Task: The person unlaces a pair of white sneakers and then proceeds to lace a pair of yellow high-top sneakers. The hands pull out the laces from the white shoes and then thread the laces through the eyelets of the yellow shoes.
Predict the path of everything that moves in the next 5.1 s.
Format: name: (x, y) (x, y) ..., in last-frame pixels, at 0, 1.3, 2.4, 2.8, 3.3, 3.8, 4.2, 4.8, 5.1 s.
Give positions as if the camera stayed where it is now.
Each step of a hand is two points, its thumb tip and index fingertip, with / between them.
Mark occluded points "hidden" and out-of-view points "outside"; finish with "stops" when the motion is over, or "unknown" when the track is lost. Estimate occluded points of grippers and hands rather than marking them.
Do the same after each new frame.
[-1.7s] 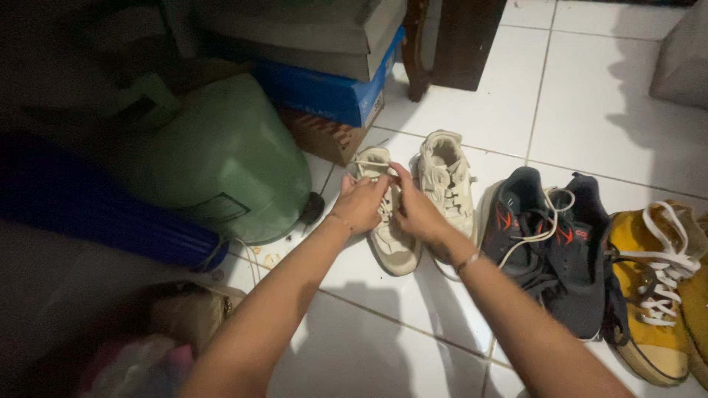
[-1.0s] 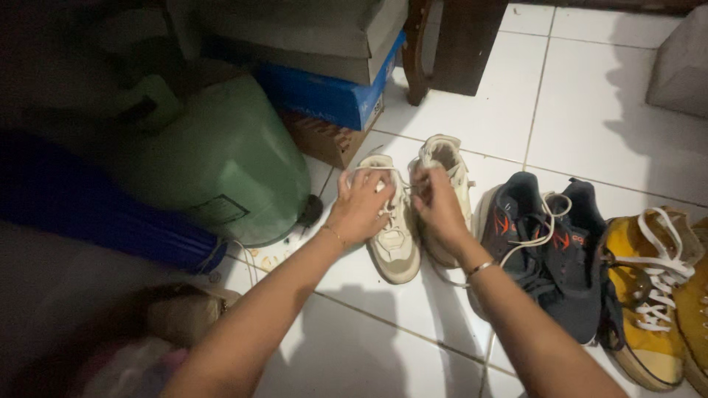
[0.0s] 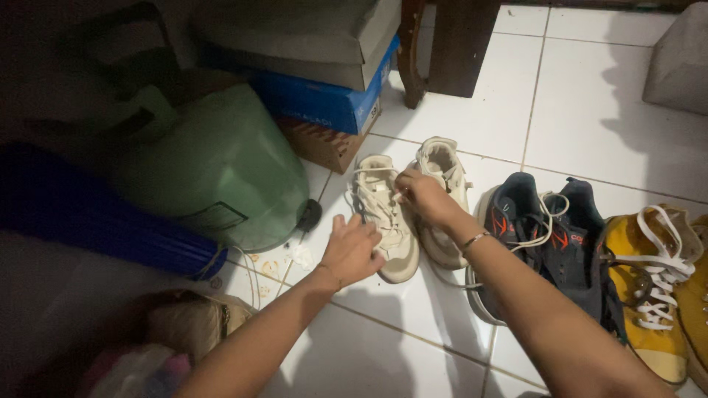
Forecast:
white sneaker: (386, 219) (393, 211) stops
cream shoelace: (376, 207) (382, 214) (393, 255) (393, 253) (395, 253) (385, 254) (387, 252) (386, 254) (390, 263)
left hand: (379, 258)/(376, 247) (388, 301)/(383, 300) (374, 175)/(390, 162) (385, 192)/(386, 190) (384, 190)/(387, 189) (382, 189)/(385, 190) (391, 189)/(393, 188) stops
right hand: (403, 200)/(400, 191) (410, 193)/(407, 183) (395, 225)/(394, 219) (403, 229)/(406, 233) (392, 223)/(399, 224) (390, 232)/(398, 210) (392, 216)/(403, 217) (406, 214)/(407, 212) (394, 223)/(398, 223)

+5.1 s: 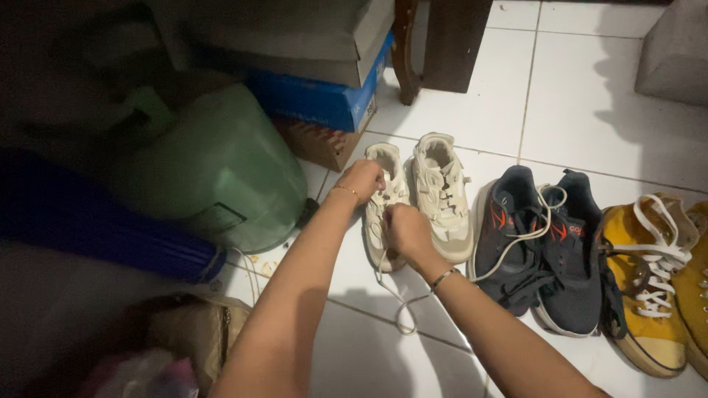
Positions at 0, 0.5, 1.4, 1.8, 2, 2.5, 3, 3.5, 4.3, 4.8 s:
cream shoelace: (383, 263) (379, 260) (393, 260) (393, 256) (389, 254) (377, 216) (380, 200) (377, 202) (377, 217) (382, 214)
left hand: (381, 188)/(382, 186) (378, 188)/(380, 188) (383, 187)/(384, 184) (372, 176)/(365, 163) (386, 227)/(370, 222) (391, 176)/(388, 182) (383, 155)/(382, 151) (363, 193)/(367, 180) (369, 192)/(373, 177) (370, 192)/(371, 180)
right hand: (386, 224)/(390, 223) (411, 253)/(415, 243) (390, 238)/(394, 239) (437, 224)/(439, 227) (432, 211)/(440, 213) (394, 243)/(401, 241) (393, 250)/(407, 241) (386, 234)/(385, 232) (382, 265)/(388, 261) (380, 240)/(382, 242)

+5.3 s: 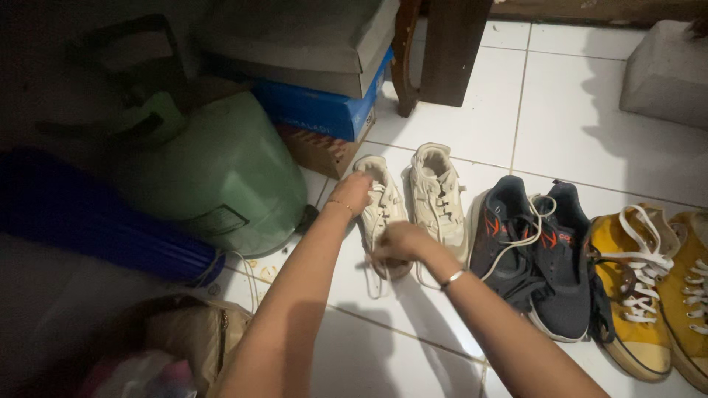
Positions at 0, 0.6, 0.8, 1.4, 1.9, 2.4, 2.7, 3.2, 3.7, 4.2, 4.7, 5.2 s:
cream shoelace: (374, 252) (370, 259) (371, 261) (379, 279) (386, 274) (385, 291) (382, 292) (380, 293) (381, 290) (379, 284) (384, 290) (386, 292)
left hand: (368, 199)/(370, 190) (369, 202)/(369, 191) (370, 203)/(370, 192) (369, 202)/(369, 191) (369, 195)/(370, 188) (386, 214)/(390, 208) (399, 249)/(405, 236) (377, 184)/(377, 170) (400, 197)/(387, 199) (392, 190)/(387, 191) stops
right hand: (378, 263)/(392, 266) (382, 244)/(385, 246) (382, 249)/(383, 250) (373, 262)/(385, 264) (382, 332)/(387, 329) (394, 249)/(404, 250) (403, 241)/(410, 241) (403, 243)/(411, 246) (393, 238)/(402, 243) (394, 265)/(400, 268) (407, 302)/(404, 307) (403, 238)/(407, 234)

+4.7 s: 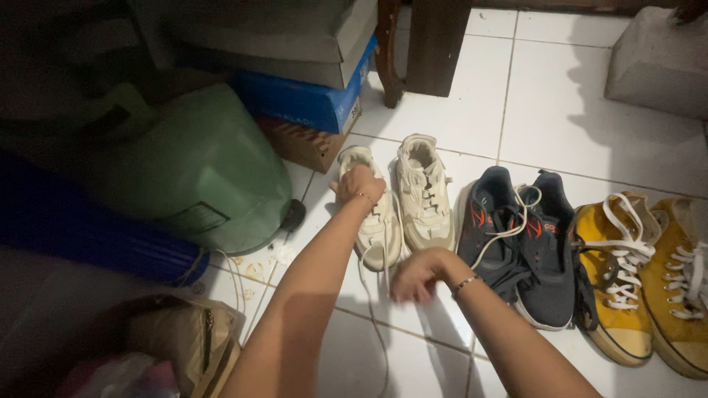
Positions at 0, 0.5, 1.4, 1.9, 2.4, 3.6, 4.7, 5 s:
cream shoelace: (375, 282) (378, 283) (381, 302) (383, 306) (431, 207) (416, 192) (419, 215) (419, 215)
cream shoelace: (494, 237) (494, 237) (494, 237) (494, 237) (494, 237) (494, 237) (506, 228) (519, 184)
left hand: (377, 183)/(372, 183) (380, 183)/(375, 184) (380, 181)/(374, 182) (387, 182)/(374, 183) (379, 201)/(371, 183) (384, 117)/(383, 113) (466, 185)/(474, 182) (509, 183)/(507, 212)
right hand: (397, 293)/(395, 298) (392, 229)/(396, 225) (408, 317)/(414, 316) (389, 257)/(393, 260) (508, 140)/(499, 149) (401, 200)/(406, 212) (454, 261)/(456, 261) (553, 120)/(540, 123)

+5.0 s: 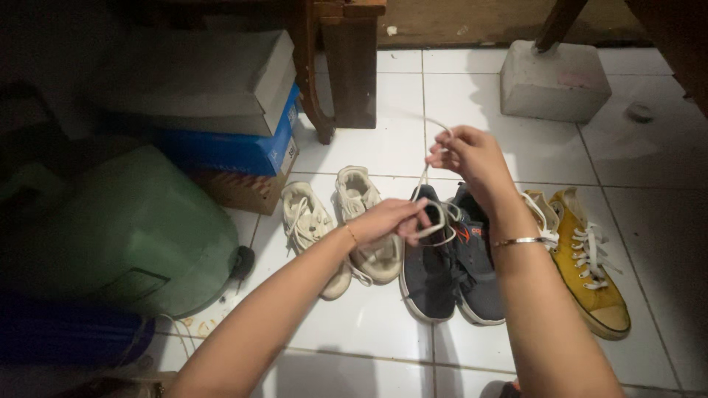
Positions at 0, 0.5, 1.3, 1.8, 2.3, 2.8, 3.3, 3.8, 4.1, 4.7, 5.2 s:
cream shoelace: (431, 199) (375, 207) (375, 184) (397, 199) (372, 211) (363, 206) (357, 192) stops
left hand: (424, 199)/(430, 225) (363, 144)/(363, 155) (348, 126)/(332, 132) (401, 196)/(402, 202) (372, 153)/(376, 172) (367, 171)/(373, 178) (442, 224)/(443, 202) (424, 260)/(440, 250) (514, 243)/(524, 235) (497, 280)/(509, 262) (538, 229)/(529, 227)
right hand: (448, 140)/(438, 144) (389, 219)/(390, 233) (397, 196)/(401, 213) (419, 149)/(418, 171) (388, 203)/(384, 210) (427, 203)/(422, 202) (482, 183)/(480, 185) (569, 234)/(571, 231) (554, 249)/(578, 214) (569, 242)/(584, 210) (575, 221)/(588, 192)

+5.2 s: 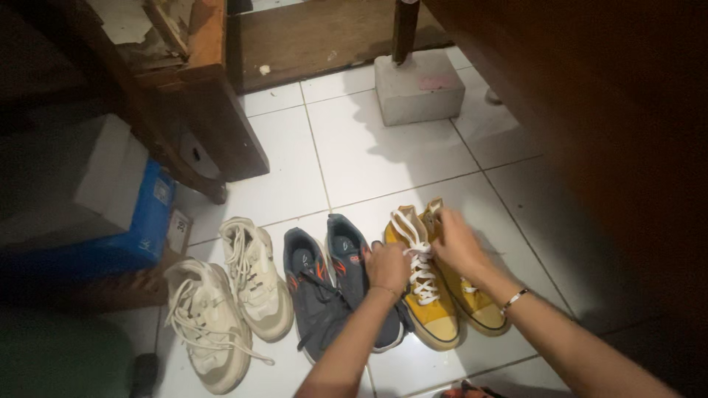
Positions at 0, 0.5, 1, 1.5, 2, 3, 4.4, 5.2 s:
flat white shoelace: (418, 254) (422, 240) (418, 241) (417, 241) (411, 241) (400, 249) (423, 255) (413, 265)
left hand: (412, 254)/(406, 252) (423, 213)/(427, 215) (405, 232)/(402, 227) (395, 216)/(387, 213) (354, 219)/(343, 196) (322, 206)/(297, 199) (396, 254)/(404, 248) (388, 254)/(392, 240)
right hand: (434, 241)/(436, 212) (427, 236)/(426, 233) (442, 218)/(434, 230) (461, 202)/(453, 207) (421, 237)/(421, 227) (420, 242)/(420, 214) (461, 235)/(457, 214) (413, 261)/(408, 249)

